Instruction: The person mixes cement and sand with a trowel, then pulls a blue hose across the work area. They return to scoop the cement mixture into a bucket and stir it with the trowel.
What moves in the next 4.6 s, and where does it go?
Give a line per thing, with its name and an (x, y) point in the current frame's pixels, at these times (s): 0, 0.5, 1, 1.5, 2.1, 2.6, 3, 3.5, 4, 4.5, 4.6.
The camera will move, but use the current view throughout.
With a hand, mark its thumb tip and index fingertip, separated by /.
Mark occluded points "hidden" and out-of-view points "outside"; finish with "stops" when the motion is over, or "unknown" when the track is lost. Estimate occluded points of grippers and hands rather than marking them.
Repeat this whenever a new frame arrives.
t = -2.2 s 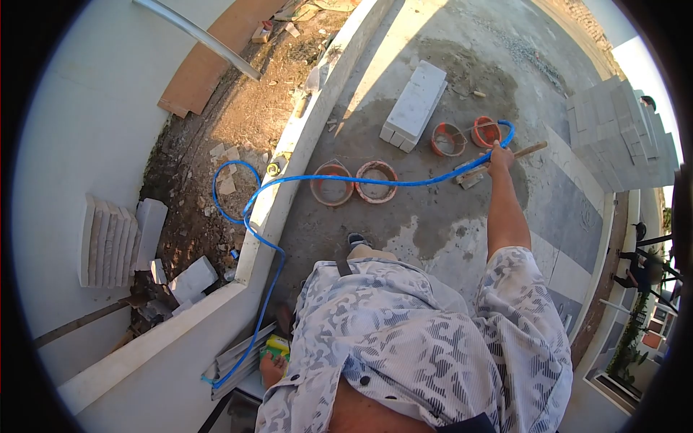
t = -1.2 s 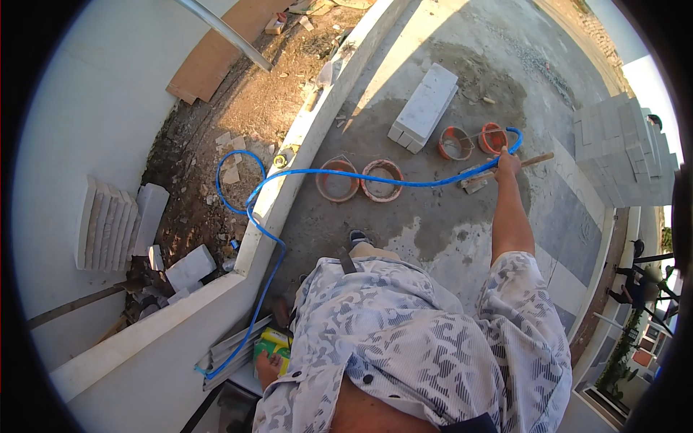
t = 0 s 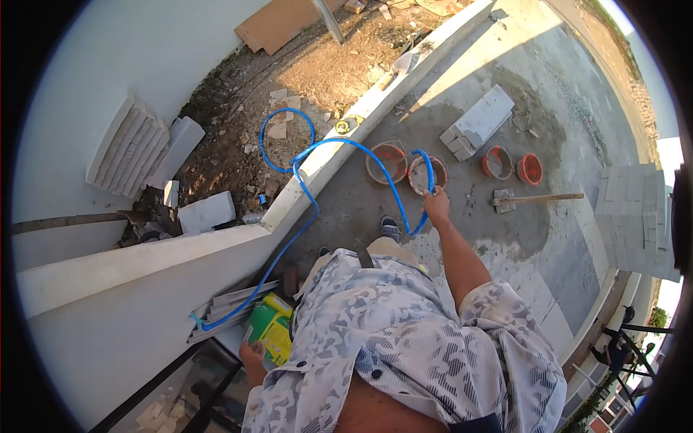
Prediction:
blue hose: (344, 140) (319, 145) (322, 145) (322, 147) (320, 148) (319, 150) (319, 149) (324, 146) (332, 146) (357, 146) (362, 147)
left hand: (241, 339)/(248, 340) (192, 338)/(200, 338) (198, 323)/(206, 324) (202, 325)/(207, 319) (199, 321)/(206, 317) (205, 326)/(206, 319) (207, 328)/(209, 319) (245, 329)/(250, 329) (317, 245)/(314, 233) (382, 213)/(374, 215) (380, 209)/(372, 209)
right hand: (426, 190)/(429, 192) (407, 193)/(410, 196) (395, 193)/(400, 197) (399, 201)/(403, 205) (399, 207)/(404, 209) (401, 208)/(406, 211) (398, 204)/(403, 208) (391, 199)/(395, 202) (381, 193)/(385, 195) (405, 192)/(414, 188) (437, 222)/(445, 212)

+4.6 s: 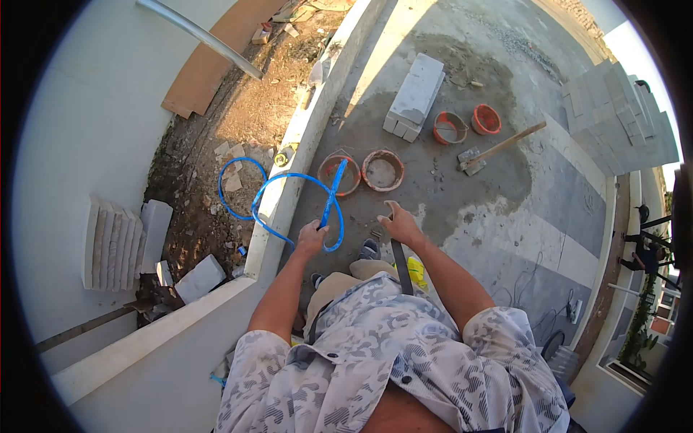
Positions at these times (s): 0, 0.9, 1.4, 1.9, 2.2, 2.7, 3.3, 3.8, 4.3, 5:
blue hose: (295, 175) (383, 143) stops
left hand: (327, 228)/(321, 230) (316, 213)/(315, 214) (472, 124)/(467, 125) (512, 154)/(507, 156) (511, 126)/(512, 130) (555, 78)/(550, 78) (559, 89)/(554, 90) (554, 74)/(552, 75) (554, 65)/(552, 69) (551, 66)/(549, 70)
right hand: (382, 220)/(390, 206) (535, 254)/(534, 255) (526, 267)/(524, 269) (575, 242)/(573, 244) (591, 195)/(589, 197) (591, 148)/(588, 150) (563, 93)/(562, 95) (556, 56)/(556, 58) (544, 45)/(543, 46) (537, 46)/(536, 47)

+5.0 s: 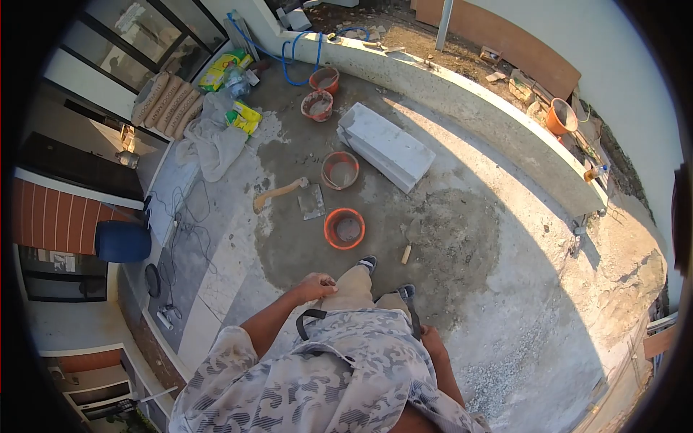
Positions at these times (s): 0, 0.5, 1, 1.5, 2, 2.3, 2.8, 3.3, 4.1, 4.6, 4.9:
cement-crusted orange bucket: (317, 105) (317, 105) (317, 105) (317, 105) (317, 105) (317, 105) (317, 105) (312, 106) (320, 214) (349, 245) (368, 256)
left hand: (335, 289)/(333, 286) (300, 296)/(300, 296) (296, 210)/(297, 211) (292, 149)/(292, 152) (313, 108)/(310, 112) (325, 97)/(318, 100) (328, 101)/(323, 102) (307, 92)/(307, 95) (313, 194)/(314, 199) (347, 244)/(347, 248) (367, 255)/(366, 258)
right hand: (413, 331)/(414, 332) (408, 314)/(409, 315) (386, 238)/(394, 239) (355, 173)/(361, 167) (357, 151)/(363, 146) (361, 142)/(367, 138) (360, 135)/(365, 133) (355, 147)/(363, 142) (359, 268)/(370, 270) (393, 345)/(400, 347) (406, 346)/(413, 345)

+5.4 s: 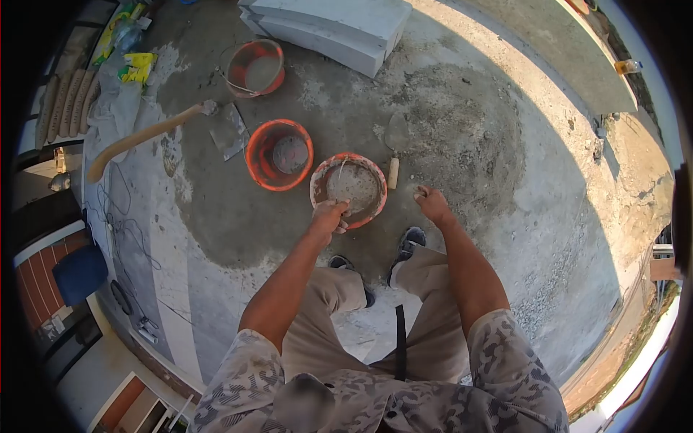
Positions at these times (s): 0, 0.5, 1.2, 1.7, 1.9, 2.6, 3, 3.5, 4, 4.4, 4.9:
cement-crusted orange bucket: (349, 191) (351, 190) (355, 160) (356, 159) (356, 158) (359, 152) stops
wooden-handled trowel: (395, 158) (395, 149) (493, 155) (477, 162) (479, 159) (493, 173) (387, 145) (371, 172) (375, 147) (368, 169) (359, 151)
left hand: (346, 201)/(347, 210) (316, 197)/(319, 194) (331, 185)/(332, 182) (332, 180)/(333, 179) (334, 179)/(335, 177) (337, 168)/(338, 164) (336, 165)/(335, 158) (330, 162)/(329, 155) (328, 156)/(328, 149) (327, 156)/(326, 148) (332, 153)/(331, 144)
right hand: (415, 196)/(419, 188) (387, 165)/(392, 167) (485, 176)/(494, 173) (472, 184)/(482, 178) (466, 174)/(472, 174) (489, 199)/(496, 189) (415, 161)/(416, 151) (387, 180)/(385, 171) (392, 158)/(396, 151) (385, 178)/(384, 169) (382, 154)/(384, 152)

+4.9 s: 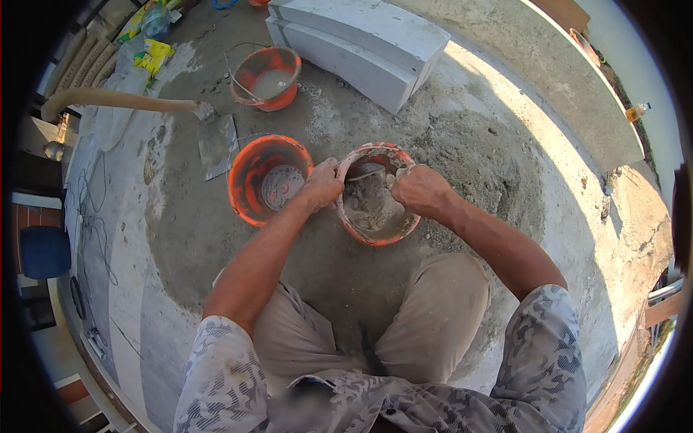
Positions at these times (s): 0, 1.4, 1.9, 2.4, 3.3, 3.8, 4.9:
wooden-handled trowel: (381, 184) (396, 195) (403, 187) (392, 212) (407, 208) (388, 216) (396, 216)
right hand: (410, 194)/(412, 193) (415, 215)/(414, 217) (425, 197)/(426, 196) (421, 228)/(420, 219) (426, 219)/(426, 215) (403, 231)/(400, 226) (416, 234)/(414, 225)

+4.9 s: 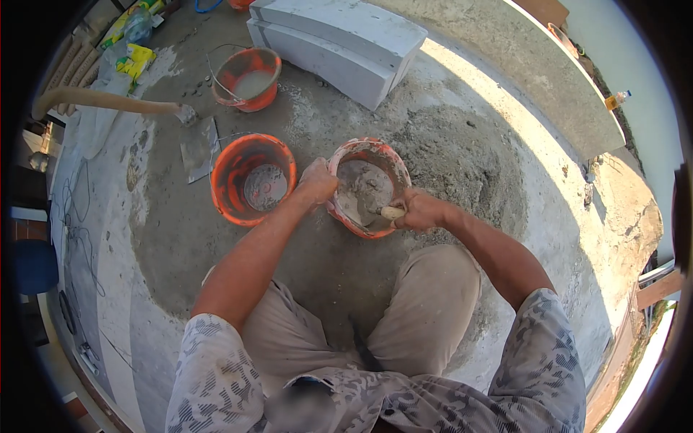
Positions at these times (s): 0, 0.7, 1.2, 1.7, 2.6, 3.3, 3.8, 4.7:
wooden-handled trowel: (379, 207) (394, 190) (386, 168) (379, 206) (388, 193) (388, 189) (377, 185) (374, 202)
right hand: (400, 223)/(397, 216) (410, 198)/(409, 192) (411, 178)/(407, 168) (398, 216)/(395, 208) (404, 201)/(405, 197) (410, 204)/(410, 199) (400, 198)/(397, 192) (402, 210)/(395, 204)

